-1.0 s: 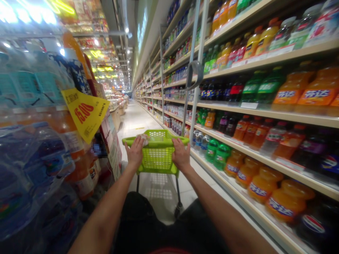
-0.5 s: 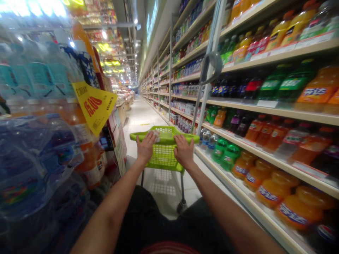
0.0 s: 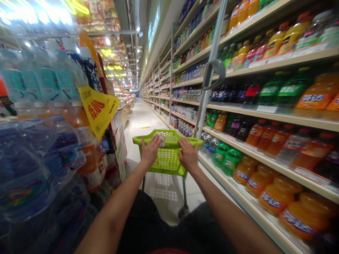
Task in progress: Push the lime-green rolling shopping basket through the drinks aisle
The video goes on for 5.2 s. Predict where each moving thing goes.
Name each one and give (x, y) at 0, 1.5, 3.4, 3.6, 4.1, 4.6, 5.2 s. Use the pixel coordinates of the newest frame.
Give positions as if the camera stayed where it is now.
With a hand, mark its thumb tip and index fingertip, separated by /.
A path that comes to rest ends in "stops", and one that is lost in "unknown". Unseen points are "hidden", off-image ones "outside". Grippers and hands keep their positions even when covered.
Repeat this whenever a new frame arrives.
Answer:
white wipe: (159, 140) (157, 138) hidden (140, 138) (165, 139) (144, 138) (153, 138)
right hand: (181, 151)/(177, 141) (188, 151)/(184, 140) (193, 145)/(183, 136) (190, 139)/(185, 133) (187, 150)/(184, 141) stops

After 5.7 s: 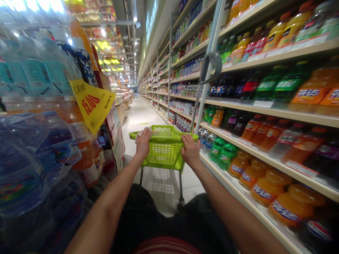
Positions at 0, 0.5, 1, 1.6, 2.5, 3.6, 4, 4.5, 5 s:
white wipe: (146, 133) (142, 132) (157, 133) (147, 130) (139, 131) (146, 131) (157, 132) (161, 133) (158, 132)
left hand: (144, 141)/(150, 132) (141, 140)/(146, 131) (156, 142)/(163, 134) (150, 143)/(151, 130) (140, 140)/(143, 130) (146, 138)/(150, 129) (154, 141)/(160, 132) (159, 142)/(165, 134) (158, 140)/(162, 129)
right hand: (183, 147)/(180, 136) (183, 147)/(180, 136) (185, 146)/(181, 136) (185, 146)/(182, 136) (185, 147)/(181, 136) (185, 146)/(182, 136) (186, 147)/(183, 135) (185, 146)/(183, 136) (177, 142)/(176, 133)

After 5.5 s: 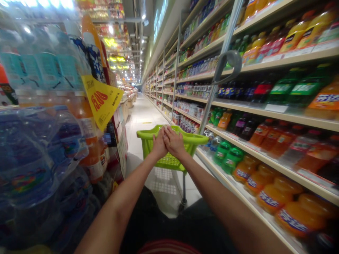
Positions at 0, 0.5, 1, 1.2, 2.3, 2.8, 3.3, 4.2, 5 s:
white wipe: (164, 130) (161, 131) (173, 132) (176, 133) (202, 134) (192, 135) (193, 135) (176, 134) (170, 133)
left hand: (168, 142)/(166, 130) (160, 146)/(157, 132) (160, 147)/(157, 132) (159, 147)/(157, 133) (158, 147)/(156, 133) (157, 148)/(156, 133) (158, 147)/(157, 133) (159, 148)/(157, 134) (154, 147)/(152, 133)
right hand: (165, 137)/(163, 129) (162, 141)/(159, 131) (176, 143)/(172, 131) (179, 144)/(175, 132) (207, 141)/(201, 133) (193, 145)/(190, 134) (195, 145)/(192, 134) (178, 143)/(176, 132) (174, 141)/(169, 132)

